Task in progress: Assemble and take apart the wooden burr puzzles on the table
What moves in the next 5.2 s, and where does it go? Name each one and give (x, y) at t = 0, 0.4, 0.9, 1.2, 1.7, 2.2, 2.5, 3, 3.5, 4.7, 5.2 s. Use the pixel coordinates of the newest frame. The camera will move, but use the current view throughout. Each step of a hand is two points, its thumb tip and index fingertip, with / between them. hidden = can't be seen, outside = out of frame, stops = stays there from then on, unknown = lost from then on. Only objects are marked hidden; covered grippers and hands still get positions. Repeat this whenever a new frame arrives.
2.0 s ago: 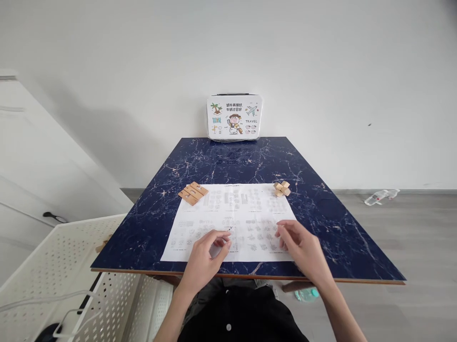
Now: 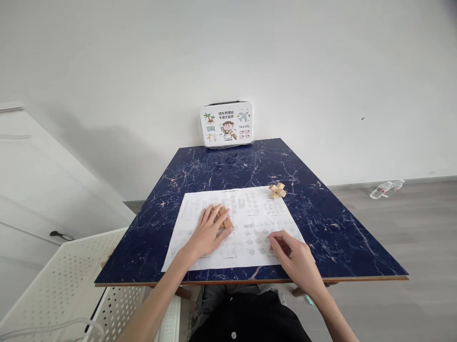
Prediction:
flat slotted wooden piece marked 2: (216, 220) (238, 240) (235, 237) (234, 237) stops
flat notched wooden piece: (226, 220) (246, 239) (245, 235) stops
left hand: (231, 229)/(231, 209) (251, 253)/(248, 221) (246, 252)/(237, 219) (246, 255)/(233, 219) (236, 255)/(225, 220) (235, 255)/(225, 223) (234, 255)/(225, 225) stops
right hand: (272, 240)/(269, 244) (271, 238)/(269, 243) (271, 239)/(269, 244) (270, 239)/(269, 243) (271, 239)/(269, 244) (270, 240)/(269, 244) (271, 240)/(270, 244) (268, 239)/(268, 244) (247, 241)/(250, 237) (250, 243)/(253, 237) (251, 243)/(253, 235)

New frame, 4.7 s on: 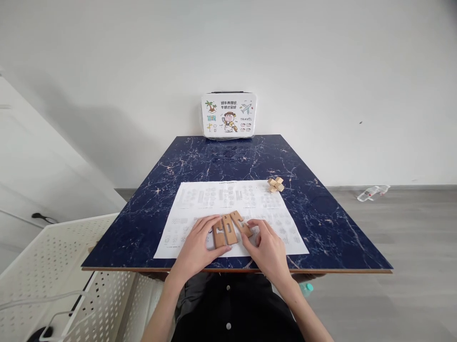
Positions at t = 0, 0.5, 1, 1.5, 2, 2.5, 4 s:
flat notched wooden piece: (241, 224) (241, 224) (241, 223) (241, 223) (241, 224) (242, 224) (212, 218)
left hand: (229, 246)/(224, 218) (229, 245)/(223, 216) (229, 246)/(224, 216) (230, 246)/(223, 216) (229, 246)/(218, 216) (225, 241)/(217, 215) (202, 218)/(207, 228)
right hand: (246, 233)/(248, 227) (247, 233)/(249, 226) (248, 232)/(250, 227) (248, 232)/(247, 229) (252, 229)/(248, 228) (253, 228)/(248, 227) (237, 234)/(235, 233)

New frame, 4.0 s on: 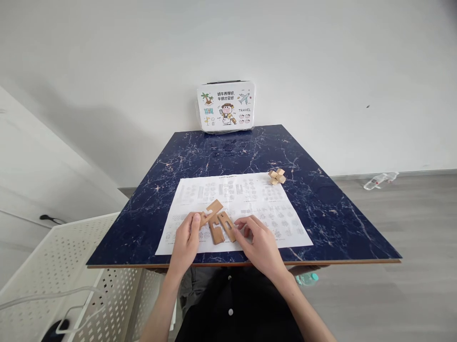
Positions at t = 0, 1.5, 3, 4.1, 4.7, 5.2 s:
flat notched wooden piece marked 3: (216, 229) (216, 229) (224, 216) (229, 220) (225, 221) (225, 222)
flat slotted wooden piece marked 2: (228, 226) (233, 216) (239, 210) (233, 211) (228, 215) (223, 219)
left hand: (200, 214)/(206, 224) (201, 215)/(206, 217) (221, 220)/(221, 232) (223, 221)/(227, 228) (220, 218)/(222, 222) (219, 217)/(215, 219)
right hand: (237, 228)/(235, 227) (240, 222)/(238, 224) (247, 219)/(240, 219) (244, 226)/(235, 211) (240, 231)/(230, 211) (236, 233)/(225, 217)

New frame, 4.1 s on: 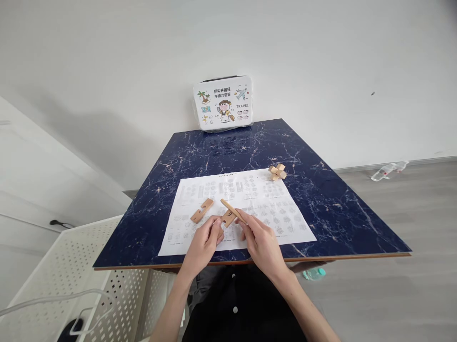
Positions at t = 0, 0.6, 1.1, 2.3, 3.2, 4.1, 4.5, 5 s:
flat notched wooden piece marked 3: (228, 219) (224, 221) (224, 221) (230, 214) (230, 216) (223, 213) (191, 204) (190, 207)
flat slotted wooden piece marked 2: (232, 210) (226, 214) (222, 219) (227, 222) (227, 222) (220, 220) (191, 211) (190, 213)
flat notched wooden piece: (202, 211) (202, 211) (202, 211) (202, 211) (202, 211) (202, 211) (206, 205) (215, 196)
left hand: (222, 220)/(227, 227) (218, 218)/(221, 222) (217, 217)/(214, 218) (227, 225)/(228, 230) (225, 225)/(226, 230) (216, 221)/(220, 225) (192, 216)/(197, 225) (195, 218)/(199, 219)
right hand: (244, 225)/(234, 210) (239, 230)/(229, 210) (236, 232)/(224, 216) (239, 230)/(232, 222) (239, 230)/(230, 221) (235, 233)/(228, 219) (216, 211)/(205, 206) (221, 198)/(225, 207)

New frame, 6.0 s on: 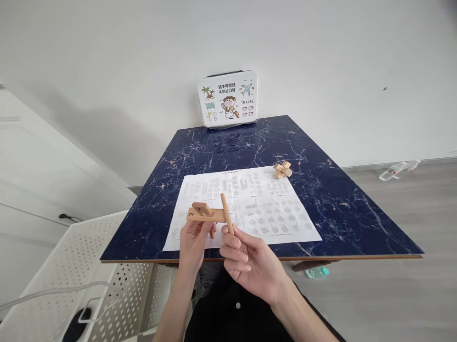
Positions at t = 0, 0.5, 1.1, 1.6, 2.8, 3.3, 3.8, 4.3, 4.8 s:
flat notched wooden piece marked 3: (203, 211) (205, 210) (216, 212) (219, 215) (294, 185) stops
flat slotted wooden piece marked 2: (206, 216) (210, 215) (224, 218) (226, 219) (298, 184) stops
flat notched wooden piece: (227, 214) (230, 214) (223, 218) (225, 220) (296, 184) stops
left hand: (213, 217)/(211, 219) (217, 218)/(214, 220) (223, 227)/(221, 239) (225, 233)/(236, 233) (233, 226)/(237, 226) stops
right hand: (232, 228)/(229, 231) (232, 228)/(229, 231) (225, 231)/(221, 236) (228, 233)/(223, 240) (274, 206)/(273, 214) (259, 222)/(258, 228) stops

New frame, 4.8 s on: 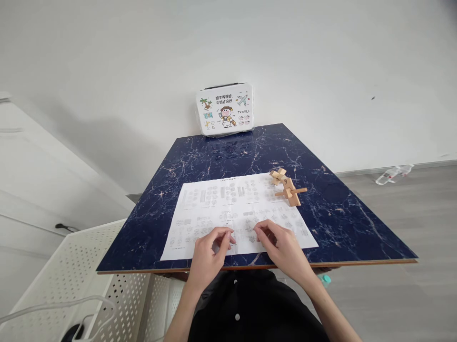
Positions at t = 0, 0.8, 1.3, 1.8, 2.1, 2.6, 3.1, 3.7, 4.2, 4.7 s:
small light wooden burr puzzle: (278, 177) (278, 177) (278, 175) (246, 180) (228, 183) (229, 186) (226, 182) (227, 184) (224, 178) (224, 179)
left hand: (232, 235)/(234, 235) (231, 235)/(235, 236) (231, 235)/(234, 237) (231, 235)/(235, 236) (227, 226)/(230, 224) (222, 173)/(236, 188) (233, 189)/(227, 174) (235, 191)/(227, 173) (225, 181)/(226, 172) (227, 183)/(228, 173)
right hand: (256, 229)/(256, 235) (252, 209)/(250, 204) (259, 191)/(259, 183) (246, 184)/(245, 184) (235, 180)/(236, 182) (235, 180)/(236, 183) (232, 179)/(232, 177) (232, 181)/(232, 182) (231, 179)/(231, 180) (230, 182)/(233, 188)

